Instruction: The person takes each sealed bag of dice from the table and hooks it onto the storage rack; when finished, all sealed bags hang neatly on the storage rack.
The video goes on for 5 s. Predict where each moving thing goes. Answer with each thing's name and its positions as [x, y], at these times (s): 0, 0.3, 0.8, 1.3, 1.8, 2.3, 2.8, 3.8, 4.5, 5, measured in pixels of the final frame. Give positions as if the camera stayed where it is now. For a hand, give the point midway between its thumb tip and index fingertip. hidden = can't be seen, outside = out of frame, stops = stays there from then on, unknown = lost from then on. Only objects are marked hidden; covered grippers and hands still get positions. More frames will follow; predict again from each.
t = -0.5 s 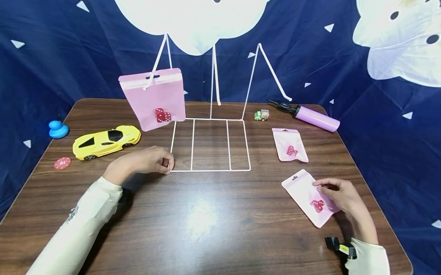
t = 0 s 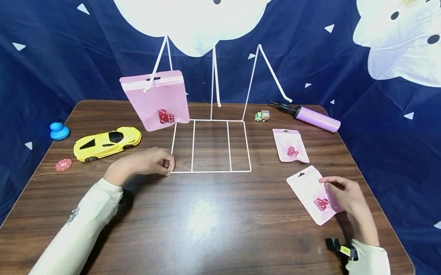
pink sealed bag of red dice: [315, 195] [316, 187] [330, 169] [345, 161] [347, 154] [342, 147] [342, 142] [326, 134] [295, 131] [272, 130]
right hand: [319, 184] [323, 176] [344, 166] [362, 162] [363, 154] [358, 149] [358, 146] [342, 135] [312, 129] [289, 127]

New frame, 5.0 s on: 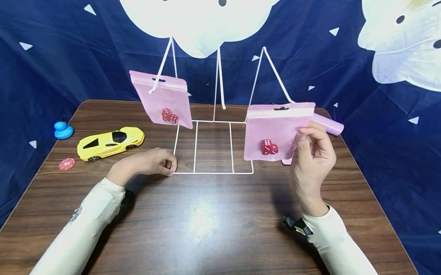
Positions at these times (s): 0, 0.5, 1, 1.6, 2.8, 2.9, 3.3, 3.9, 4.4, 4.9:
pink sealed bag of red dice: [277, 132] [261, 129] [238, 131] [224, 130] [223, 129] [220, 122] stops
right hand: [294, 130] [277, 126] [257, 127] [242, 126] [240, 125] [245, 122] [252, 119] [252, 119] [262, 119] [270, 126]

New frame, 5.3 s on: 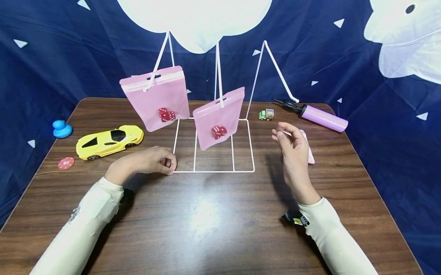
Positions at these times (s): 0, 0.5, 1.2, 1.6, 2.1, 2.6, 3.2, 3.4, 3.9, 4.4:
pink sealed bag of red dice: [309, 151] [309, 151] [309, 151] [309, 151] [309, 151] [309, 151] [309, 151] [309, 151] [309, 151] [294, 145]
right hand: [274, 128] [277, 129] [286, 130] [288, 131] [296, 134] [308, 135] [315, 140] [313, 144] [310, 149] [305, 151]

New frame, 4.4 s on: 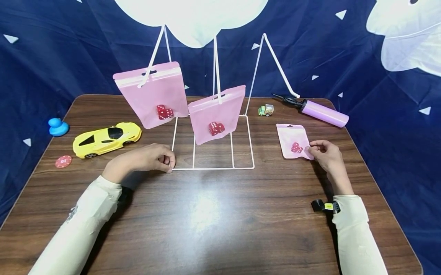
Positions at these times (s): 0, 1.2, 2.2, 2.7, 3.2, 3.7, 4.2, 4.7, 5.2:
pink sealed bag of red dice: [294, 141] [300, 142] [319, 131] [330, 123] [342, 116] [335, 111] [335, 110] [330, 109] hidden
right hand: [305, 147] [312, 146] [329, 137] [343, 132] [353, 129] [351, 127] [348, 128] [343, 132] [332, 138]

